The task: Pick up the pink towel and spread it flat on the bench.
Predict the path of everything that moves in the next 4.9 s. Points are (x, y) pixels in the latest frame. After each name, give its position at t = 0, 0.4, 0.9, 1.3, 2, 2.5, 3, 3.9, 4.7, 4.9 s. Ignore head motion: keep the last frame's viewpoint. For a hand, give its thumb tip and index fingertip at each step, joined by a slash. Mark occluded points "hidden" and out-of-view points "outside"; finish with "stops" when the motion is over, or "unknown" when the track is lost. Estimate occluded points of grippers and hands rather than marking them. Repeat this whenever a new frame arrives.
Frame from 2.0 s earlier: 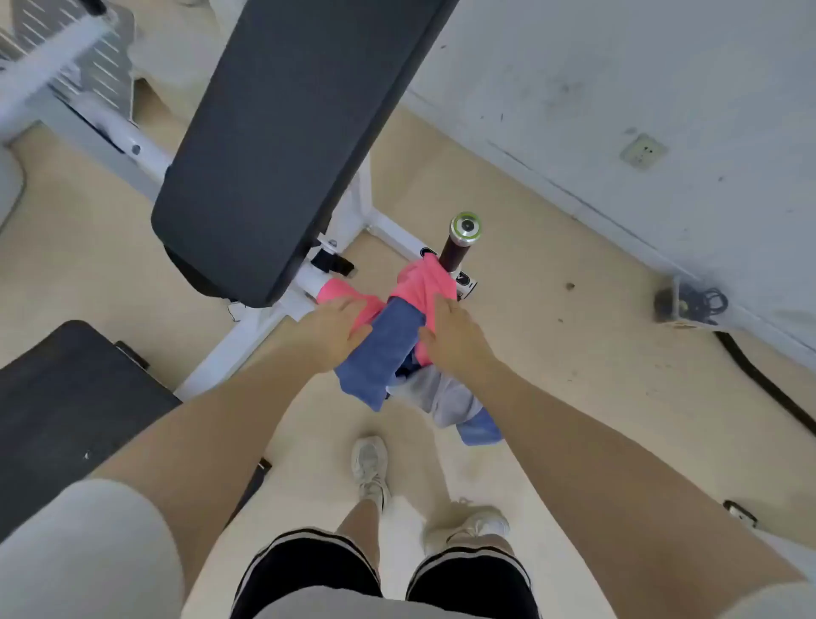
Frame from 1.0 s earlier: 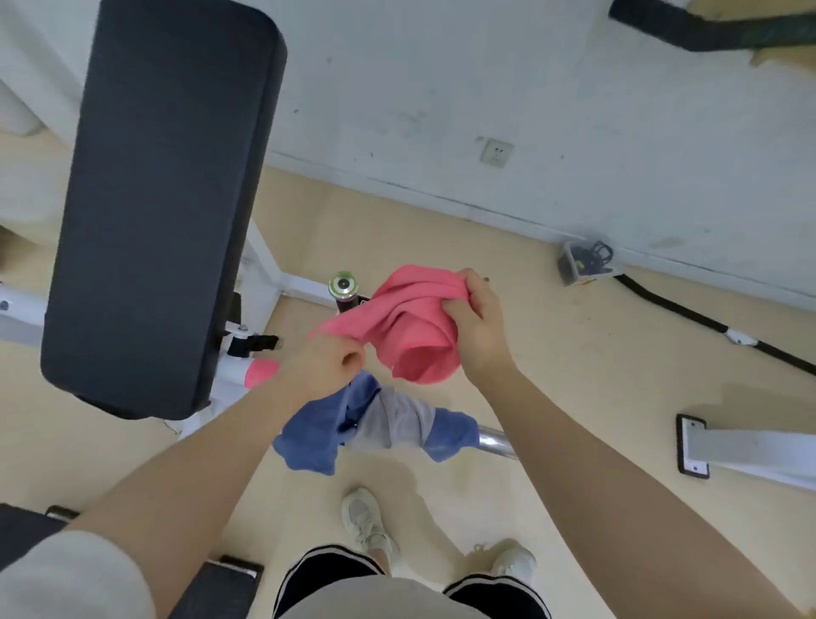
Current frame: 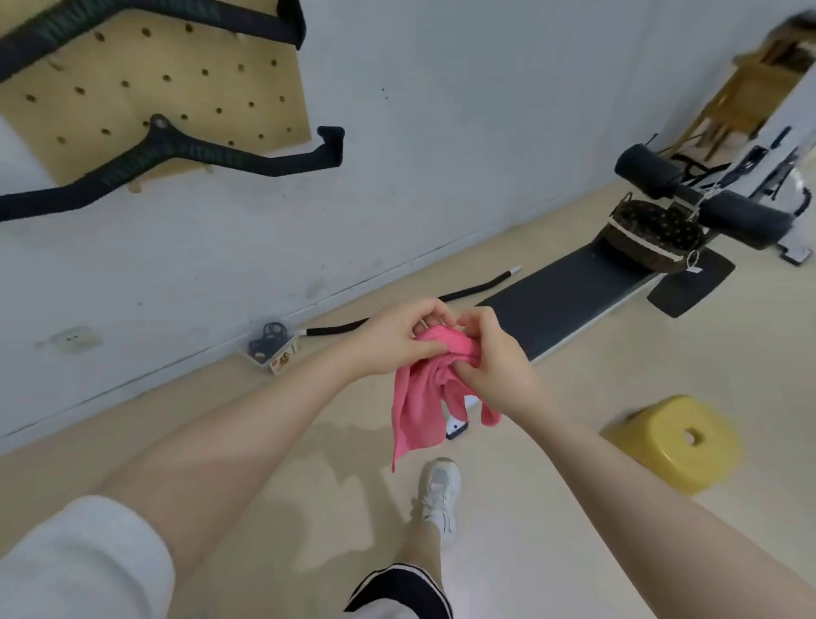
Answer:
pink towel: (431, 389) (511, 244) (553, 208) (582, 199) (571, 212) (561, 276) (586, 296) (570, 312) (552, 321) (536, 318)
left hand: (449, 347)/(460, 329) (524, 211)/(532, 201) (546, 194)/(548, 189) (571, 191)/(567, 188) (551, 238)/(553, 235) (553, 294)/(544, 297) (602, 325)/(586, 323) (529, 315)/(530, 319) (546, 320)/(533, 319) (575, 303)/(567, 298)
right hand: (454, 357)/(456, 328) (514, 228)/(511, 224) (556, 188)/(556, 179) (591, 186)/(581, 190) (598, 208)/(593, 209) (585, 275)/(573, 276) (614, 297)/(594, 297) (519, 290)/(516, 293) (531, 308)/(517, 301) (571, 281)/(563, 274)

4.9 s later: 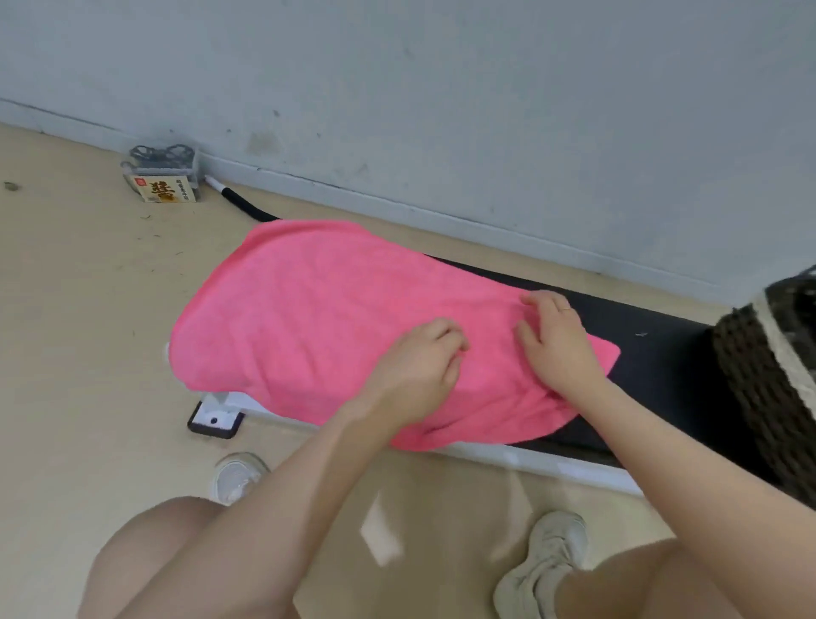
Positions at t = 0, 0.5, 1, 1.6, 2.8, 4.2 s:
pink towel: (363, 325) (390, 340) (422, 353) (407, 338) (476, 364) (472, 337)
left hand: (454, 355)/(462, 343) (548, 419)/(535, 346) (557, 396)/(534, 357) (527, 323)/(525, 300) (528, 274)/(537, 232) (296, 233)/(297, 220)
right hand: (521, 325)/(523, 304) (596, 359)/(585, 356) (690, 451)/(683, 466) (558, 326)/(557, 334) (634, 285)/(630, 263) (352, 299)/(362, 254)

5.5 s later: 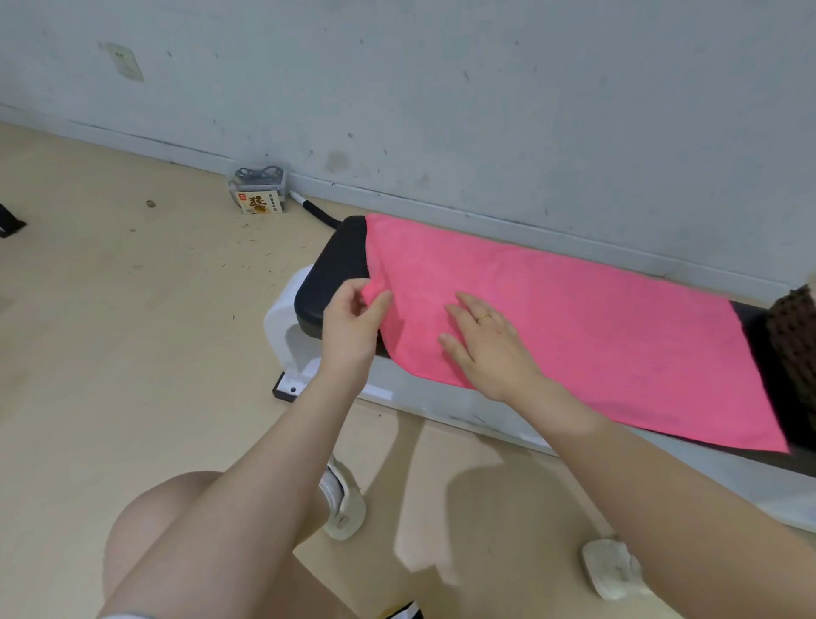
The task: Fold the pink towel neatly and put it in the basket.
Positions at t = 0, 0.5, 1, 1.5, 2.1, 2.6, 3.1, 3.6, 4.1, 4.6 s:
pink towel: (567, 334) (600, 331) (623, 339) (608, 332) (611, 331) (626, 313) (664, 313) (686, 331) (676, 309) (706, 149)
left hand: (388, 292)/(385, 291) (682, 349)/(690, 350) (690, 373)/(705, 376) (652, 361)/(658, 358) (652, 364)/(672, 380) (674, 353)/(689, 359) (633, 174)/(656, 184) (552, 185)/(577, 179) (554, 123)/(581, 114) (551, 122)/(575, 128)
right hand: (440, 333)/(446, 301) (724, 405)/(738, 391) (739, 406)/(740, 412) (678, 369)/(665, 364) (669, 375)/(654, 360) (676, 369)/(672, 347) (768, 348)/(765, 308) outside outside outside

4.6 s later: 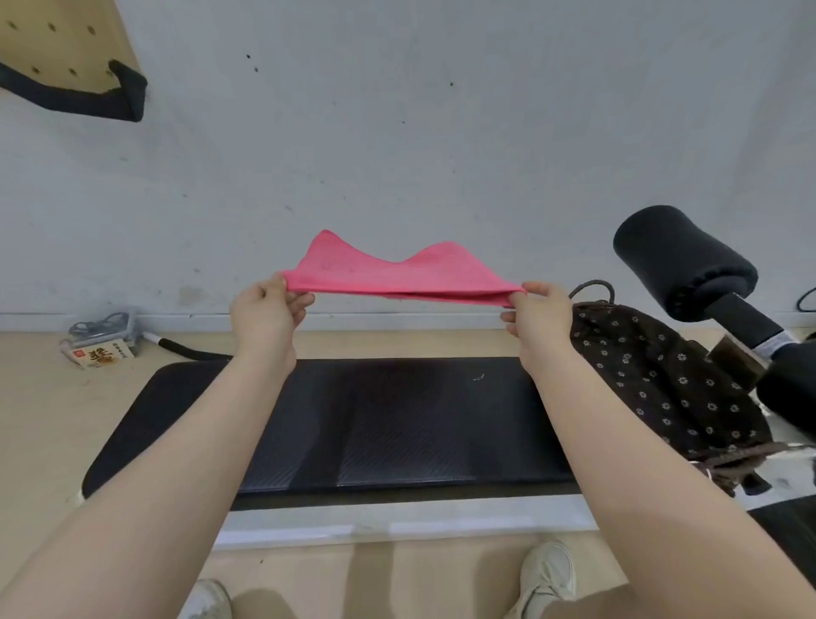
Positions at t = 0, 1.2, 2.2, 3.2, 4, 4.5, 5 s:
pink towel: (398, 274) (401, 417) (424, 460) (394, 432) stops
left hand: (276, 277)/(291, 280) (295, 454)/(291, 470) (370, 402)/(372, 387) (296, 390)/(296, 405) (362, 419)/(357, 385) (363, 455)/(328, 390) (418, 437)/(411, 396)
right hand: (515, 295)/(520, 286) (509, 444)/(496, 437) (522, 451)/(527, 462) (480, 386)/(468, 391) (365, 415)/(363, 385) (453, 416)/(477, 387) (453, 410)/(471, 417)

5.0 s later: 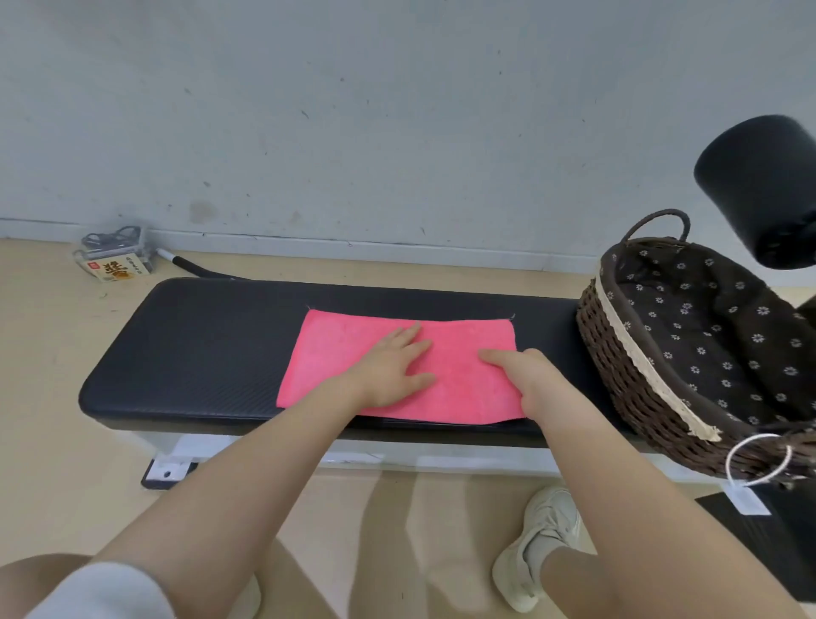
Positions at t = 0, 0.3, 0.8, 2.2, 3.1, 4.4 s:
pink towel: (408, 368) (432, 363) (383, 366) (419, 366) (372, 364) (534, 330)
left hand: (436, 377)/(431, 332) (473, 397)/(467, 333) (348, 343)/(360, 319) (417, 381)/(402, 338) (340, 314)/(360, 315) (501, 315)/(503, 286)
right hand: (478, 351)/(497, 360) (504, 354)/(502, 332) (402, 321)/(397, 303) (438, 358)/(454, 354) (354, 347)/(373, 337) (576, 357)/(560, 322)

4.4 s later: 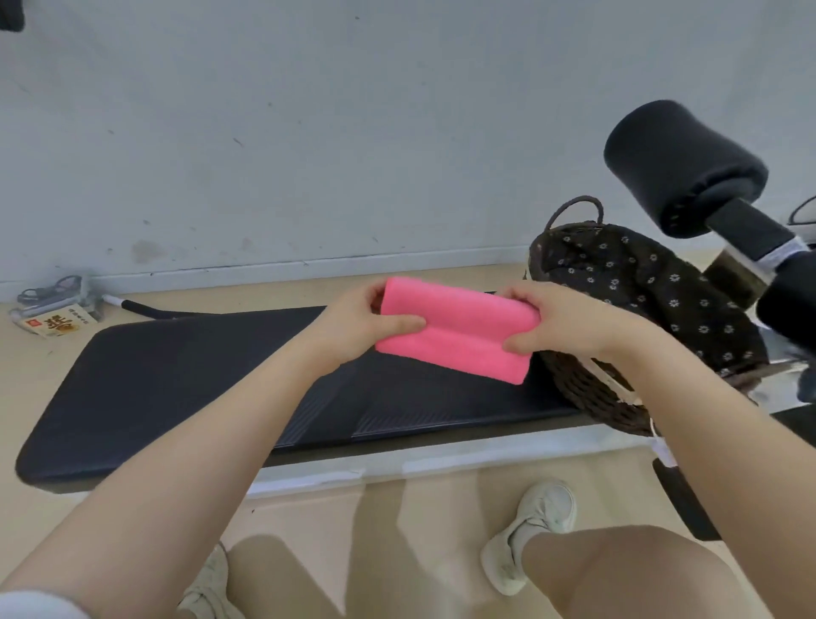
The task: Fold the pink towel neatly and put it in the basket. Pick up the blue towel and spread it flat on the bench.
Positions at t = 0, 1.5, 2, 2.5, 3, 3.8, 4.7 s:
pink towel: (455, 329) (593, 280) (595, 280) (601, 296) hidden hidden hidden
left hand: (428, 319)/(426, 291) (578, 330)/(573, 300) (578, 289)/(574, 282) (354, 352)/(357, 356) outside unknown
right hand: (504, 347)/(486, 317) (604, 308)/(571, 266) (604, 281)/(578, 275) (426, 334)/(409, 315) (75, 326)/(72, 332) unknown

